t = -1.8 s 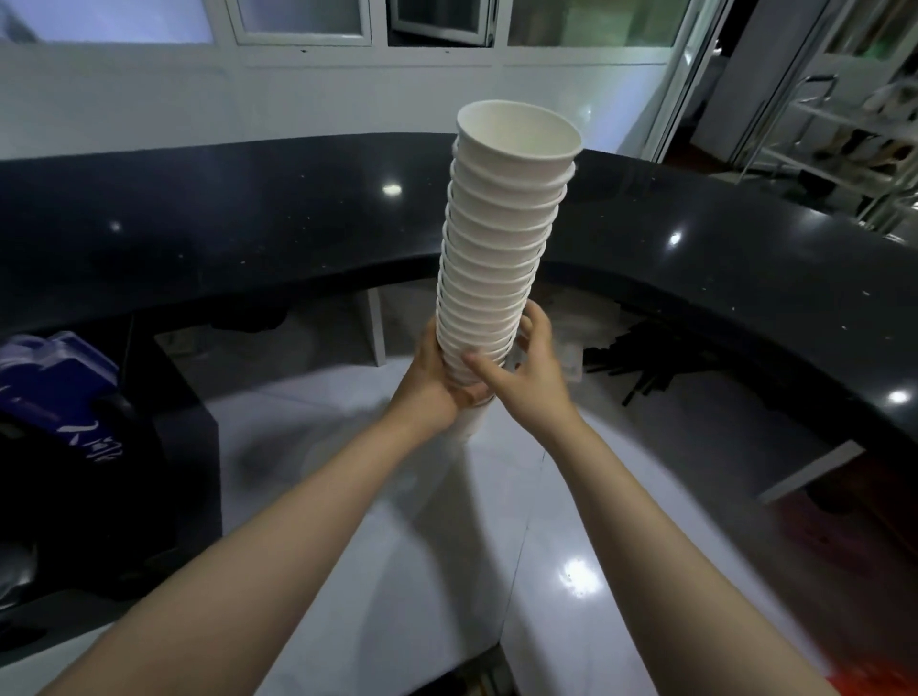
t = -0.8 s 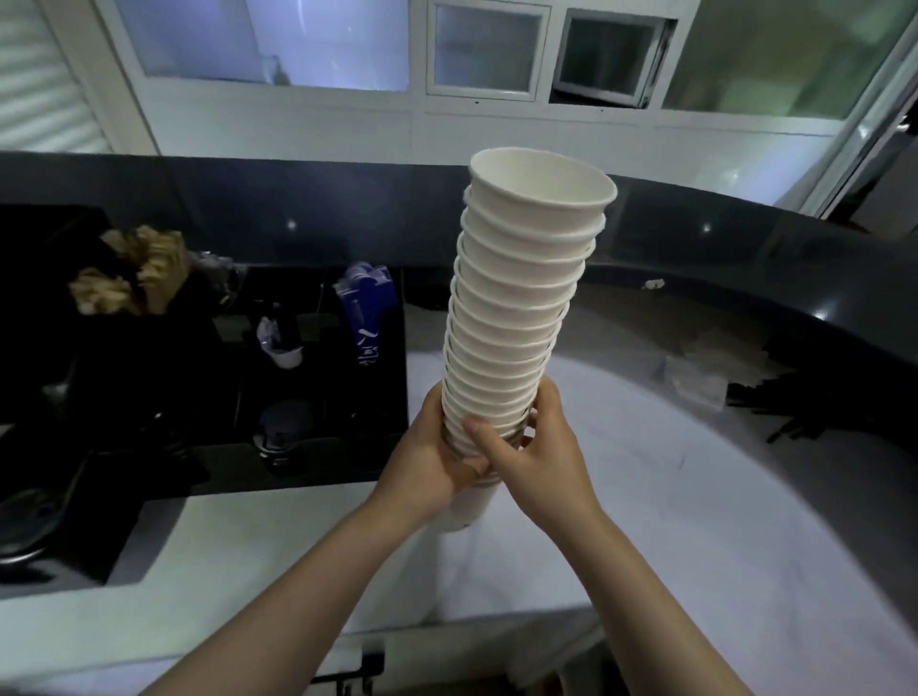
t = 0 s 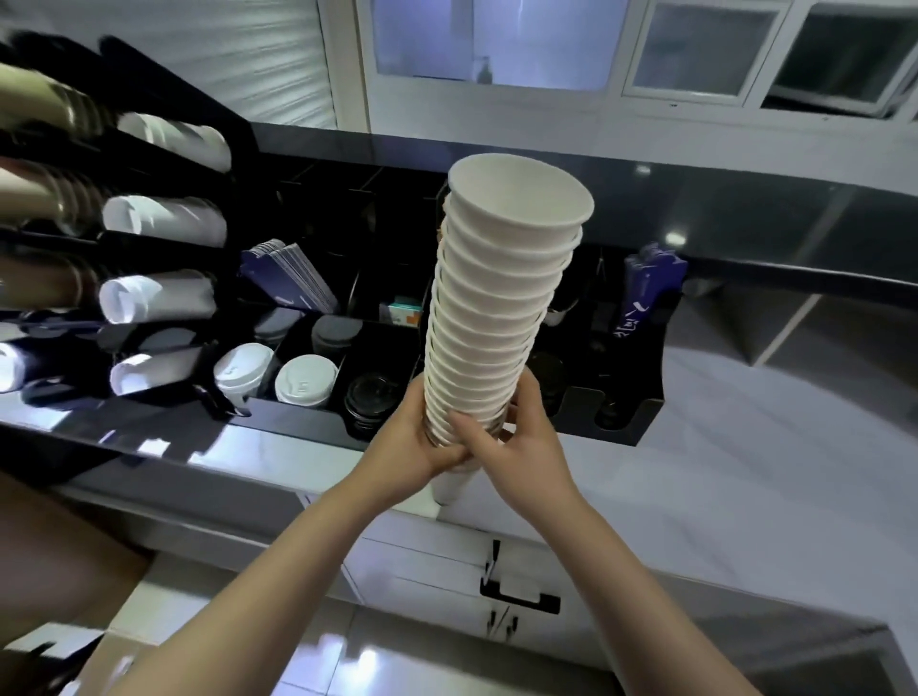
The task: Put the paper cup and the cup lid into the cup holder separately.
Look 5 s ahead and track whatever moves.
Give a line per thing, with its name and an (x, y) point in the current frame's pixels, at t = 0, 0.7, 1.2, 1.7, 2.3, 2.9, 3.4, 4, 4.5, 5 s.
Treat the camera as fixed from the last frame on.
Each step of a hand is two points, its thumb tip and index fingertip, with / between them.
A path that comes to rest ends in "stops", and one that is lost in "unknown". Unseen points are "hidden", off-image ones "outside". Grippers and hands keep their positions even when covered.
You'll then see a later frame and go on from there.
stack of white paper cups: (485, 323) (428, 327) (432, 335) (434, 337) (431, 339) (437, 408) (437, 405) (441, 361) stops
short stack of white paper cups: hidden hidden hidden hidden (425, 244) (458, 197) (438, 156) (340, 111) (145, 207) outside
left hand: (476, 444)/(454, 368) (445, 440)/(420, 366) (435, 399)/(403, 314) (444, 346)/(413, 287) (436, 343)/(407, 288) (438, 356)/(405, 294) (438, 354)/(397, 287) (340, 265)/(287, 173) (138, 303)/(148, 239) outside
right hand: (454, 416)/(491, 356) (432, 405)/(462, 368) (453, 358)/(483, 292) (430, 347)/(460, 258) (417, 347)/(444, 259) (431, 274)/(464, 206) (436, 203)/(445, 158) (331, 138)/(384, 113) (139, 257)/(209, 168) outside/(63, 146)

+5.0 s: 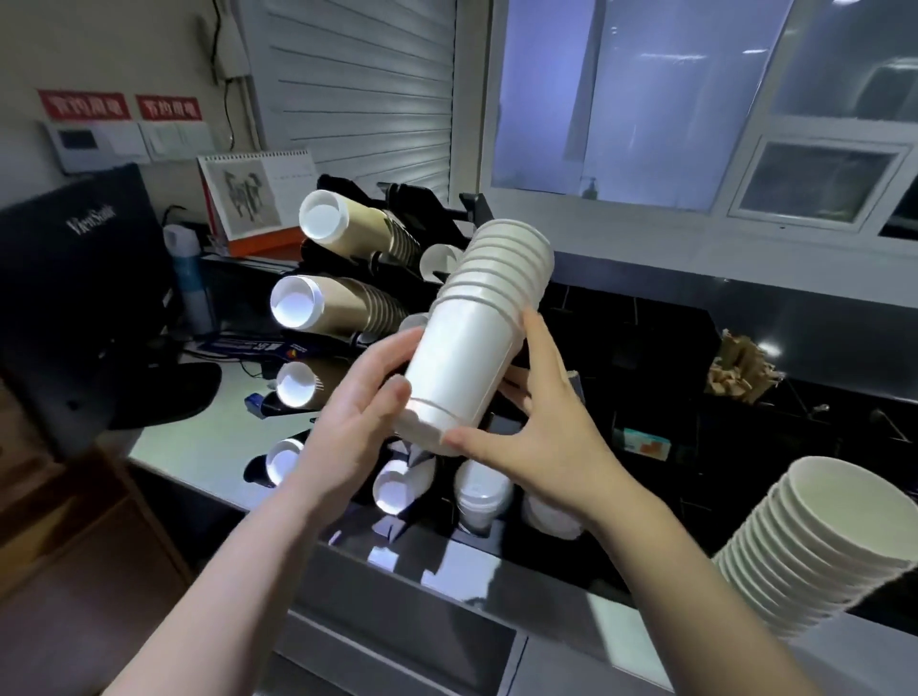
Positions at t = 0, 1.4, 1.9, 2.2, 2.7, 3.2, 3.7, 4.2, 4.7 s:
short stack of white paper cups: (470, 333) (398, 158) (404, 205) (400, 211) (419, 232) (420, 240) (430, 240) stops
left hand: (414, 373)/(426, 332) (345, 111)/(367, 139) (363, 181)/(384, 200) (356, 207)/(372, 225) (389, 222)/(405, 220) (394, 233)/(399, 242) (394, 264)/(394, 232) (534, 446)/(539, 430) (710, 590)/(709, 539)
right hand: (438, 442)/(520, 301) (389, 77)/(425, 166) (389, 147)/(422, 220) (390, 169)/(434, 226) (415, 214)/(441, 258) (414, 227)/(432, 254) (459, 310)/(490, 280) (581, 496)/(582, 446) (792, 681)/(775, 649)

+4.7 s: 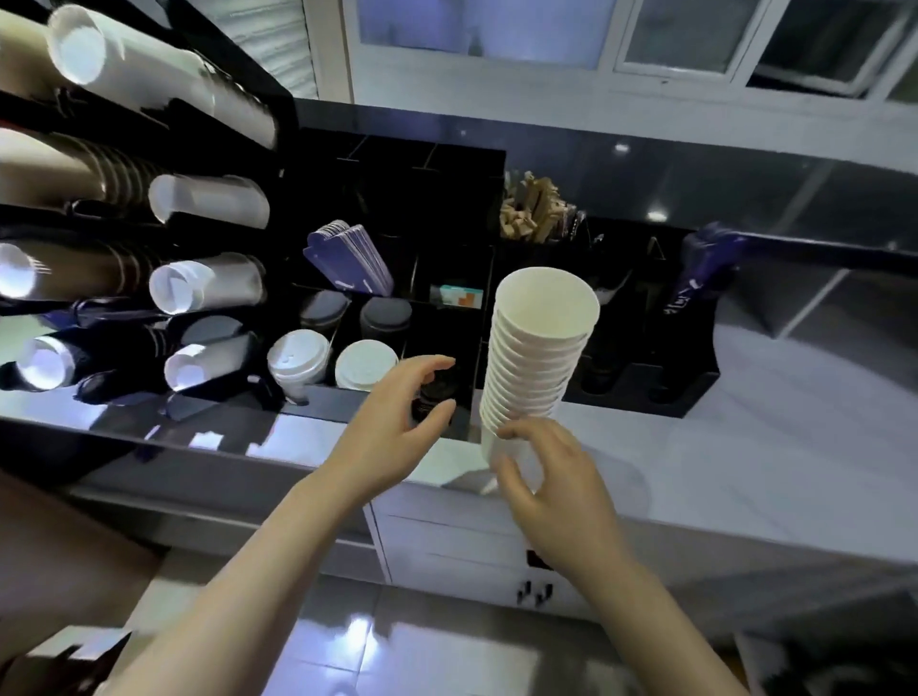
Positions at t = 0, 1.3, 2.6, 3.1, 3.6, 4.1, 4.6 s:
stack of white paper cups: (531, 366) (533, 380) (507, 363) stops
short stack of white paper cups: hidden (540, 320) (398, 270) (210, 272) (38, 190) (4, 133) (65, 153)
left hand: (449, 401)/(453, 360) (529, 396)/(497, 342) (358, 352)/(345, 288) (158, 373)/(143, 280) outside outside outside/(32, 143)
right hand: (499, 455)/(491, 435) (521, 384)/(564, 325) (370, 301)/(424, 226) (174, 242)/(265, 223) outside/(111, 129) outside/(7, 136) (19, 107)/(112, 174)

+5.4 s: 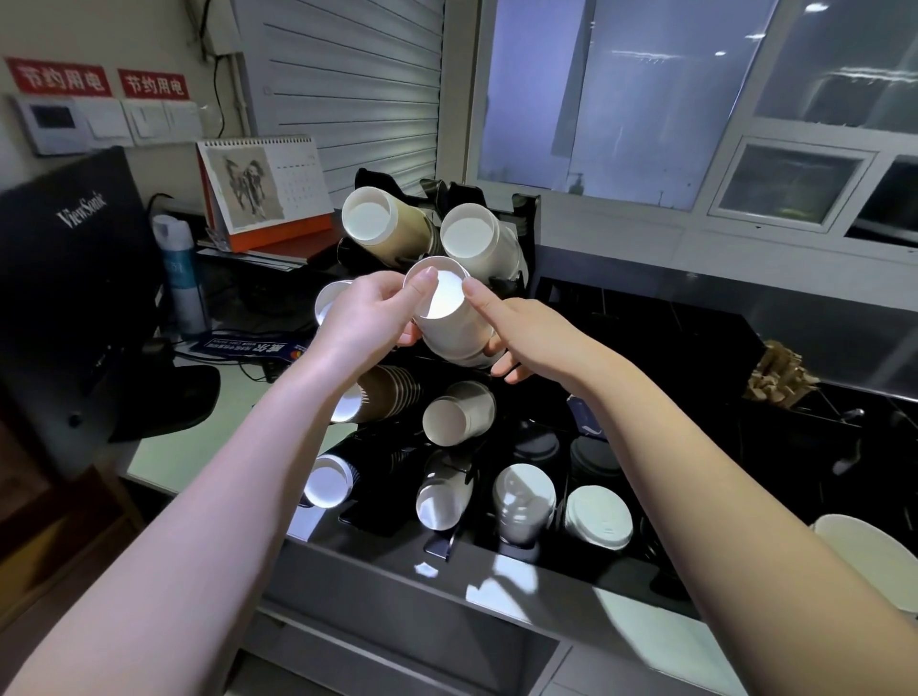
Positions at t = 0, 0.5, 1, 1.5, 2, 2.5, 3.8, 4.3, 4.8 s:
stack of white paper cups: (868, 561) (868, 561) (868, 561) (868, 561) (868, 561) (868, 561) (828, 591) (809, 626) (800, 604)
short stack of white paper cups: (449, 307) (458, 326) (463, 331) stops
short stack of white paper cups: hidden hidden hidden hidden hidden hidden (845, 559) outside (801, 522)
left hand: (431, 265)/(430, 302) (441, 297)/(443, 301) (453, 305)/(445, 298) (447, 317)/(440, 282) (540, 435)/(559, 403) (735, 593)/(737, 563) (828, 632)/(781, 558) (867, 644)/(788, 548) (798, 613)/(737, 514)
right hand: (464, 277)/(474, 324) (470, 307)/(493, 345) (474, 317)/(488, 321) (490, 335)/(503, 331) (638, 469)/(632, 473) outside (863, 630)/(863, 542) (902, 570)/outside (820, 519)/(803, 480)

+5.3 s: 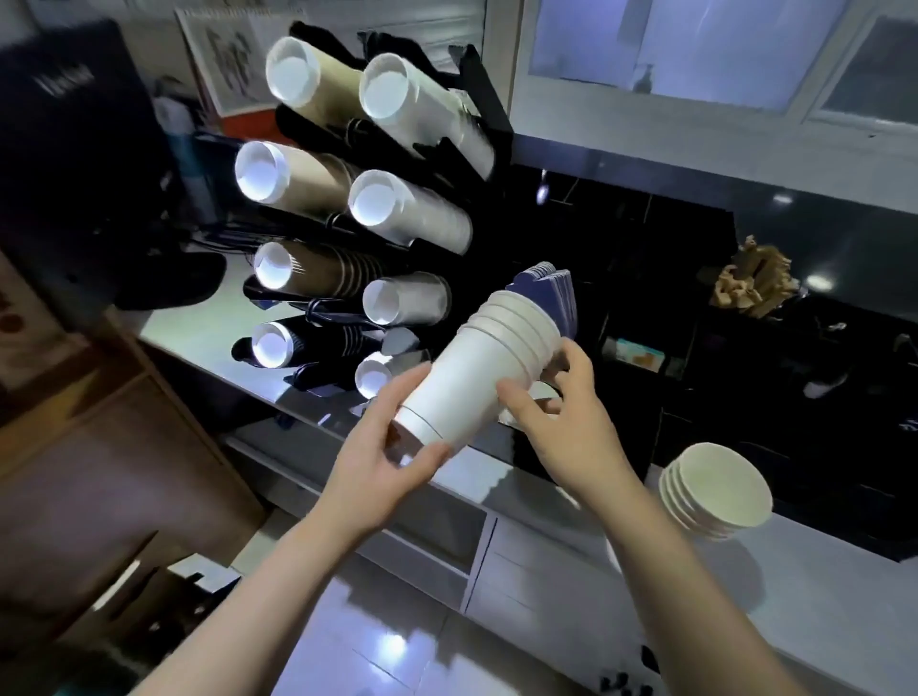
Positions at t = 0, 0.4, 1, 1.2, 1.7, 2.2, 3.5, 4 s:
short stack of white paper cups: (475, 373) (348, 330) (319, 294) (330, 289) (359, 294) (372, 293) (379, 296) (379, 296)
left hand: (447, 444)/(436, 368) (302, 351)/(304, 309) (251, 268)/(284, 255) (262, 263)/(296, 255) (316, 275)/(339, 266) (336, 275)/(353, 268) (590, 497)/(593, 481) (716, 532)/(686, 450)
right hand: (497, 382)/(547, 330) (342, 383)/(384, 302) (278, 324)/(358, 292) (289, 310)/(356, 291) (340, 307)/(376, 281) (367, 300)/(392, 314) (666, 564)/(654, 562) (713, 560)/(739, 514)

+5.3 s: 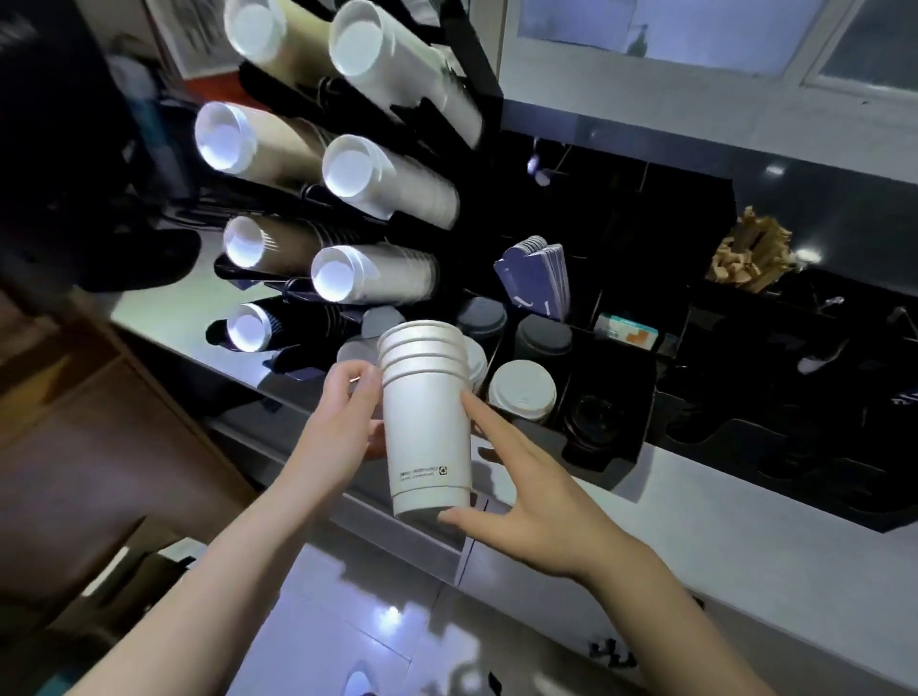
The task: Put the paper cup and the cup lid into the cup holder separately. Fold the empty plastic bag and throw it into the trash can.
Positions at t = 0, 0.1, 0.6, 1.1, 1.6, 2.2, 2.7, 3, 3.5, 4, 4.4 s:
stack of white paper cups: (426, 419) (398, 409) (258, 409) (270, 372) (290, 350) (336, 345) (331, 349) (333, 351) (333, 351) (333, 351) hidden
left hand: (372, 362)/(387, 374) (337, 361)/(362, 368) unknown
right hand: (440, 517)/(464, 388) (405, 496)/(434, 372) (255, 445)/(309, 406) (231, 397)/(304, 397) (283, 365)/(323, 381) (335, 358)/(360, 373) (334, 358)/(366, 363) (350, 374)/(385, 345) (469, 444)/(496, 400) (745, 676)/(774, 610) outside

